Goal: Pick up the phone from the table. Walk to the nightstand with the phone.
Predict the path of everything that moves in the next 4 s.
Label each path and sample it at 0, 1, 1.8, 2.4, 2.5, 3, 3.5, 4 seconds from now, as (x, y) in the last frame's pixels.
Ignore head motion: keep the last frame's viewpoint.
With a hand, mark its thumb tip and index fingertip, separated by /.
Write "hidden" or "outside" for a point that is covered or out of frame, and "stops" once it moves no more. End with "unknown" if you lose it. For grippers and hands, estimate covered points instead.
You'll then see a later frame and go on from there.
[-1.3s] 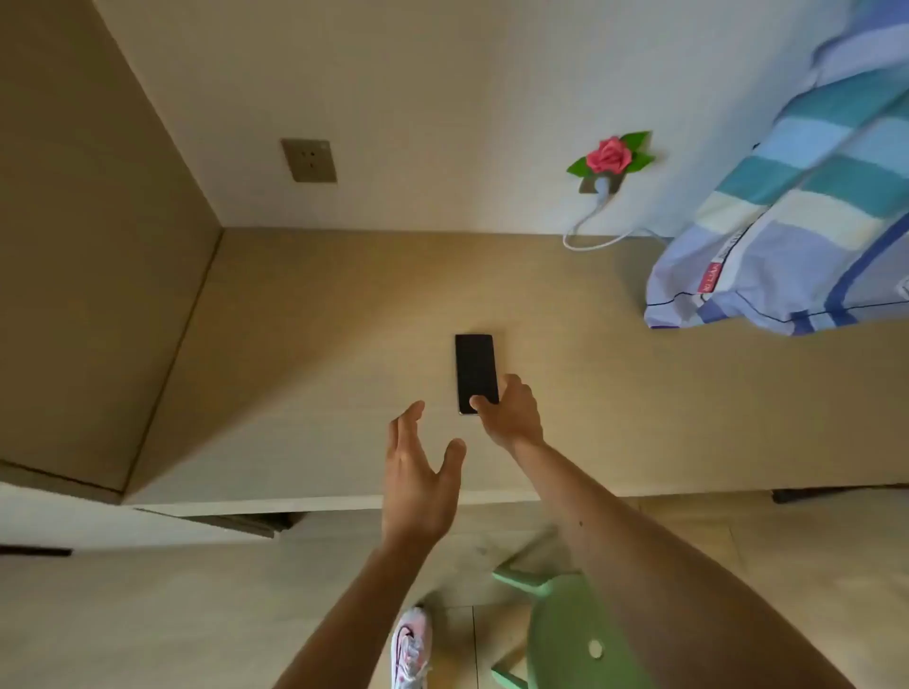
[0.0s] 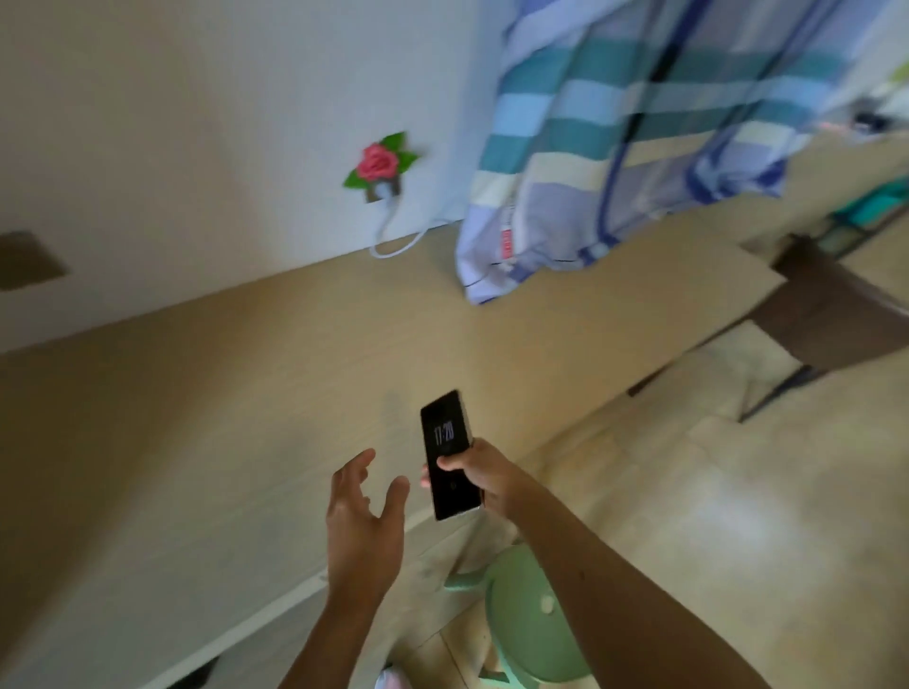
black smartphone: (450, 453) outside outside outside outside outside outside outside
left hand: (402, 476)/(375, 447) outside outside outside outside outside outside outside
right hand: (439, 465)/(434, 461) outside outside outside outside outside outside outside

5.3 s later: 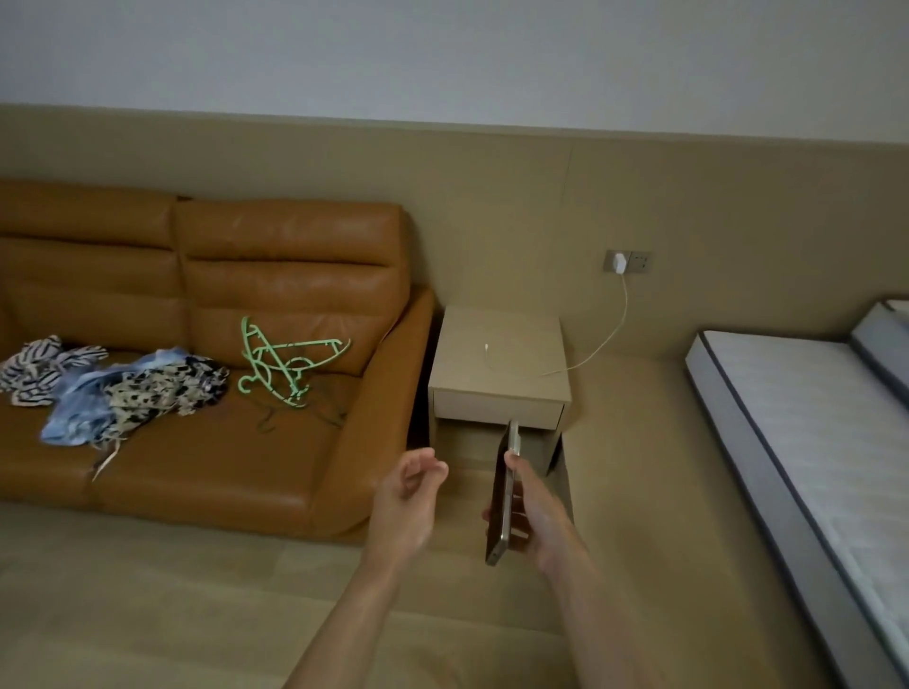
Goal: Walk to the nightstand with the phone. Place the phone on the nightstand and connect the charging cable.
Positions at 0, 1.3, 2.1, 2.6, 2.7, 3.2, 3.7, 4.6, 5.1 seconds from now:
black smartphone: (503, 493) (482, 303) (468, 340) stops
white charging cable: (585, 361) (585, 361) (552, 386) (554, 395) (556, 396) (560, 399) (548, 400) stops
left hand: (445, 461)/(442, 449) (493, 295)/(486, 305) (480, 346)/(460, 339) (484, 350)/(460, 340) (485, 346)/(459, 340) (461, 341)/(451, 348) (482, 352)/(461, 344) (488, 341)/(477, 344) (487, 345)/(474, 347)
right hand: (500, 453)/(493, 485) (488, 296)/(479, 313) (492, 355)/(493, 361) (491, 352)/(492, 355) (491, 350)/(493, 354) (491, 353)/(491, 357) (485, 357)/(480, 358) (479, 351)/(476, 359) (477, 354)/(475, 363)

